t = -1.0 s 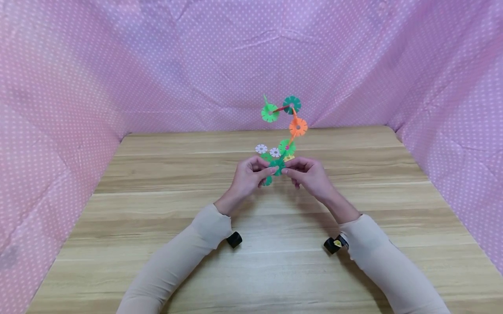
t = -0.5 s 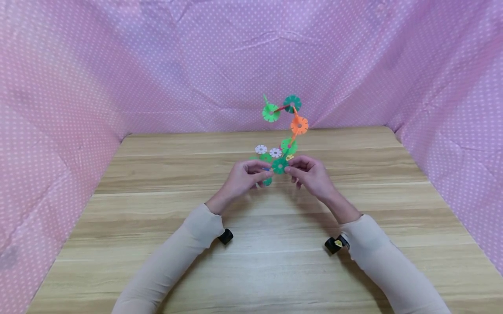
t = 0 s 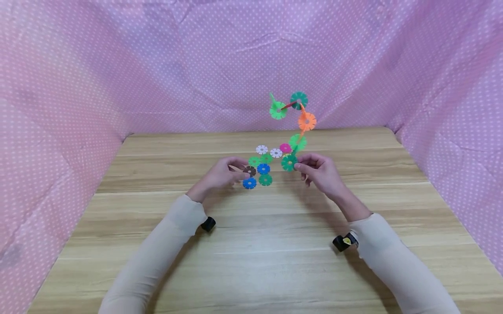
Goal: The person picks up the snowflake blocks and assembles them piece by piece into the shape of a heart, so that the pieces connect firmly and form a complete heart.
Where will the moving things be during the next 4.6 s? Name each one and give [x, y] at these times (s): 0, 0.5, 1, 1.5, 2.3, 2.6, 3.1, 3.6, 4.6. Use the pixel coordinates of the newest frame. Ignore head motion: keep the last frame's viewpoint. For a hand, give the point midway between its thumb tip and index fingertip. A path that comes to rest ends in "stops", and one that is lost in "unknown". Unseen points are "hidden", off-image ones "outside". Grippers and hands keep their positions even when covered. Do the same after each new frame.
brown snowflake block: [250, 171] [250, 171] [250, 172] [248, 170] [272, 165] [278, 165] [277, 165] [277, 165] [278, 169]
left hand: [247, 170] [242, 167] [247, 169] [244, 170] [267, 170] [273, 172] [274, 171] [275, 170] [274, 177]

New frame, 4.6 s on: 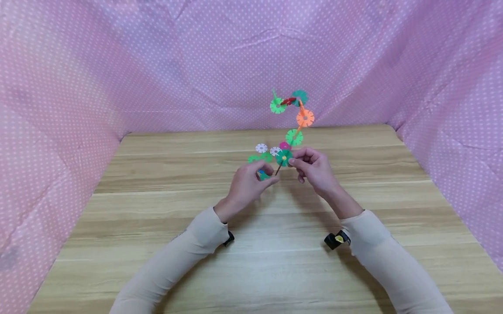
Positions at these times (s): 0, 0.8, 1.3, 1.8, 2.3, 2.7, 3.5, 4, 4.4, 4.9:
chain of assembled snowflake blocks: [305, 118] [306, 120] [299, 125] [294, 131] [291, 128] [289, 119] [290, 117] [276, 125] [262, 129] [255, 128]
brown snowflake block: [278, 169] [291, 175] [292, 182] [291, 187] [291, 184] [293, 175] [290, 169] [258, 162] [232, 156] [219, 149]
left hand: [274, 177] [245, 161] [253, 144] [262, 135] [260, 133] [258, 128] [257, 124] [263, 130] [267, 132] [268, 134]
right hand: [290, 161] [300, 164] [299, 170] [297, 174] [297, 172] [298, 163] [303, 156] [299, 143] [287, 131] [286, 133]

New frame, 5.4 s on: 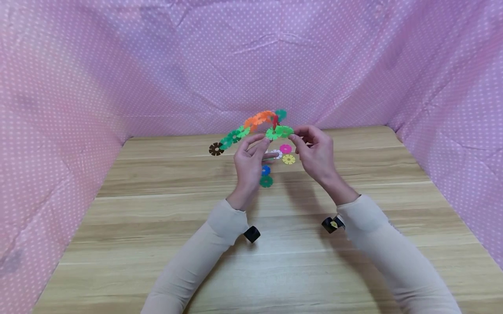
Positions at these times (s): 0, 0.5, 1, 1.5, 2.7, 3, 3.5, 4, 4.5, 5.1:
chain of assembled snowflake blocks: [253, 122] [253, 120] [249, 123] [234, 120] [227, 123] [231, 124] [233, 126] stops
brown snowflake block: [216, 149] [216, 161] [216, 165] [207, 167] [202, 168] [204, 167] [205, 170] stops
yellow snowflake block: [288, 159] [288, 159] [288, 159] [288, 159] [290, 160] [290, 160] [291, 138] [286, 139] [286, 139] [282, 141]
left hand: [265, 136] [268, 137] [268, 141] [256, 139] [250, 140] [252, 141] [254, 143] [255, 145] stops
right hand: [291, 135] [292, 137] [289, 139] [291, 142] [293, 160] [295, 158] [298, 137] [295, 138] [294, 138] [290, 141]

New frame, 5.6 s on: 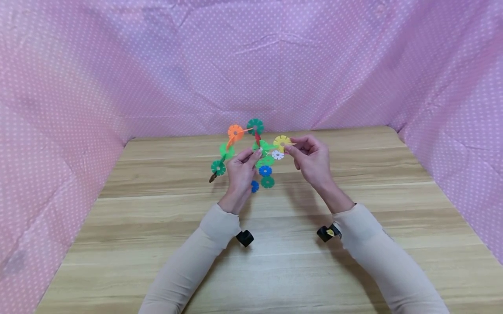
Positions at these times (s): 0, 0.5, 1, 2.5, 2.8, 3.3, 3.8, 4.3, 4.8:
chain of assembled snowflake blocks: [236, 133] [233, 129] [223, 128] [225, 131] [224, 131] [226, 131] [224, 133] [226, 133] [231, 133]
brown snowflake block: [213, 177] [205, 174] [200, 174] [205, 177] stops
yellow snowflake block: [282, 144] [281, 140] [272, 136] [272, 139] [272, 137] [273, 137] [271, 138] [272, 139] [274, 143]
dark green snowflake block: [267, 182] [267, 182] [267, 182] [272, 174] [277, 156] [277, 152] [274, 151] [276, 152] [278, 155]
left hand: [259, 149] [255, 146] [247, 143] [248, 145] [248, 145] [249, 145] [248, 146] [249, 147] [252, 149]
right hand: [287, 144] [285, 142] [273, 164] [276, 172] [281, 156] [280, 151] [276, 152] [273, 147] [275, 151]

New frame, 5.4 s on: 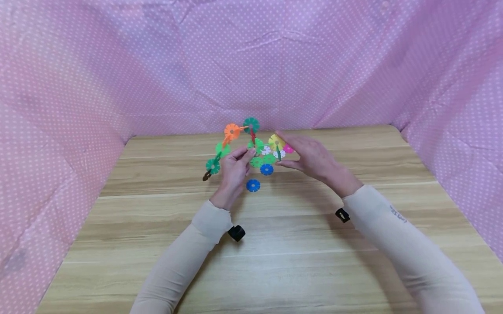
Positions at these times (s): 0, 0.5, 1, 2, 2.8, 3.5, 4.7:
chain of assembled snowflake blocks: [232, 132] [228, 132] [229, 142] [237, 172] [234, 198] stops
brown snowflake block: [207, 175] [210, 178] [227, 192] [265, 225] [282, 236] [280, 239] [274, 241]
yellow snowflake block: [276, 142] [274, 137] [274, 132] [271, 135] [247, 150] [243, 157] [249, 154]
dark green snowflake block: [279, 154] [278, 149] [281, 142] [282, 139] [258, 149] [254, 154] [261, 153]
blue snowflake block: [266, 169] [266, 169] [266, 169] [266, 169] [266, 169] [266, 168] [276, 154]
left hand: [253, 147] [251, 145] [255, 148] [255, 129] [242, 152] [239, 157] [245, 155]
right hand: [277, 150] [277, 156] [281, 147] [284, 144] [270, 158] [269, 171] [279, 154]

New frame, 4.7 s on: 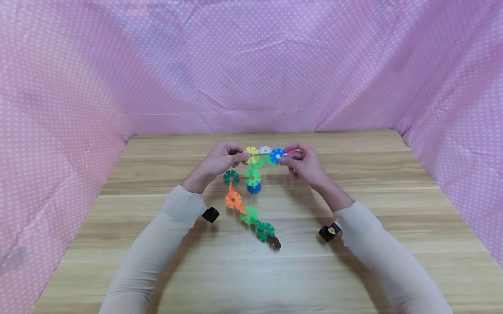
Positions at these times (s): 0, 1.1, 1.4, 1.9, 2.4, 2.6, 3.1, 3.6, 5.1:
chain of assembled snowflake blocks: [233, 200] [233, 197] [233, 195] [230, 191] [226, 184] [224, 178] [216, 155] [217, 143] [224, 146]
brown snowflake block: [275, 243] [270, 243] [269, 241] [261, 241] [244, 240] [240, 234] [221, 207] [215, 193] [223, 196]
yellow snowflake block: [251, 155] [255, 154] [257, 153] [259, 151] [264, 152] [262, 149] [260, 137] [262, 132] [266, 133]
dark green snowflake block: [263, 154] [265, 154] [267, 154] [268, 153] [272, 157] [270, 155] [266, 145] [268, 140] [273, 141]
blue snowflake block: [254, 188] [254, 188] [254, 188] [254, 188] [254, 188] [254, 188] [254, 188] [255, 186] [270, 165]
left hand: [248, 156] [251, 155] [253, 155] [255, 153] [258, 152] [259, 149] [271, 159] [258, 184] [266, 169]

